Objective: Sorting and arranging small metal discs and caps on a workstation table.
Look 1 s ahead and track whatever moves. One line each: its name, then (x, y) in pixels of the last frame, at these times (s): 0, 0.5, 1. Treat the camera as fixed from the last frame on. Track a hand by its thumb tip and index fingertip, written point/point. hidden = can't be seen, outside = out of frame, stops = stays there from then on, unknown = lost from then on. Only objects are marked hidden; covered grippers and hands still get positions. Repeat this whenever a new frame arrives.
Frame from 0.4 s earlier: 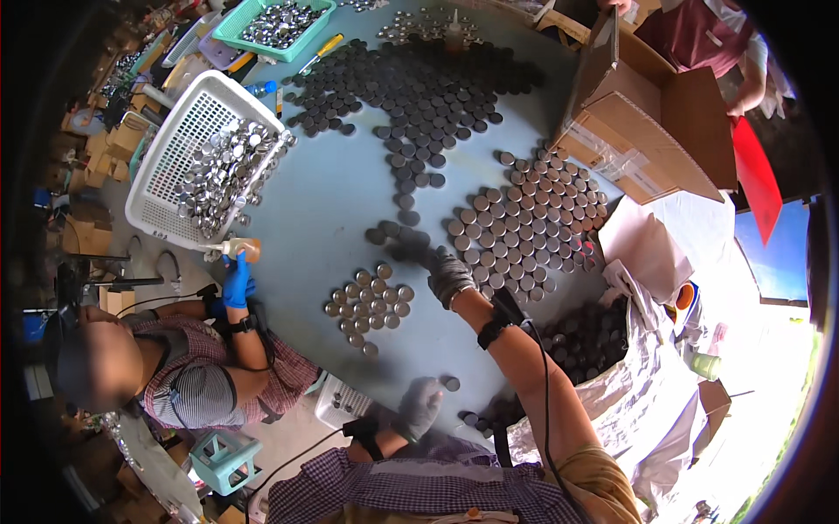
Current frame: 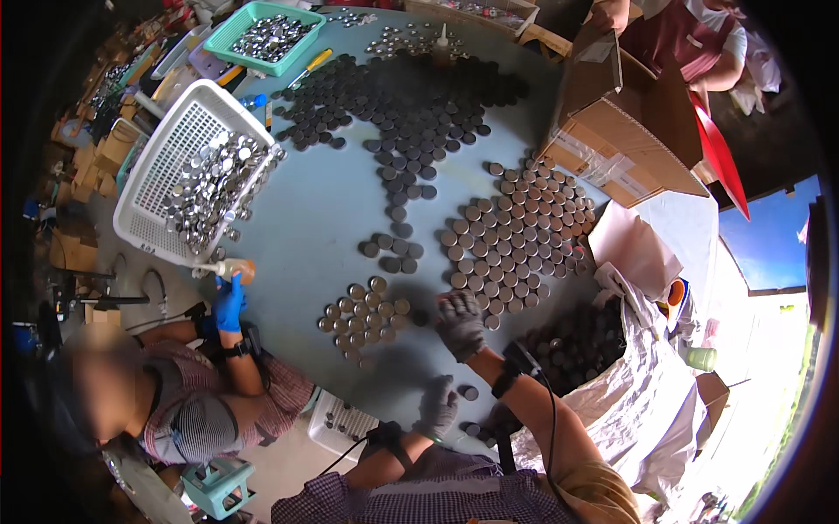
bunch of metal caps with dark inserts: (519, 238) (516, 230) (521, 220)
left hand: (452, 390)/(452, 375) (475, 282)/(461, 248) (478, 251)/(465, 229)
right hand: (440, 319)/(439, 300) (494, 317)/(505, 300) (498, 293)/(510, 274)

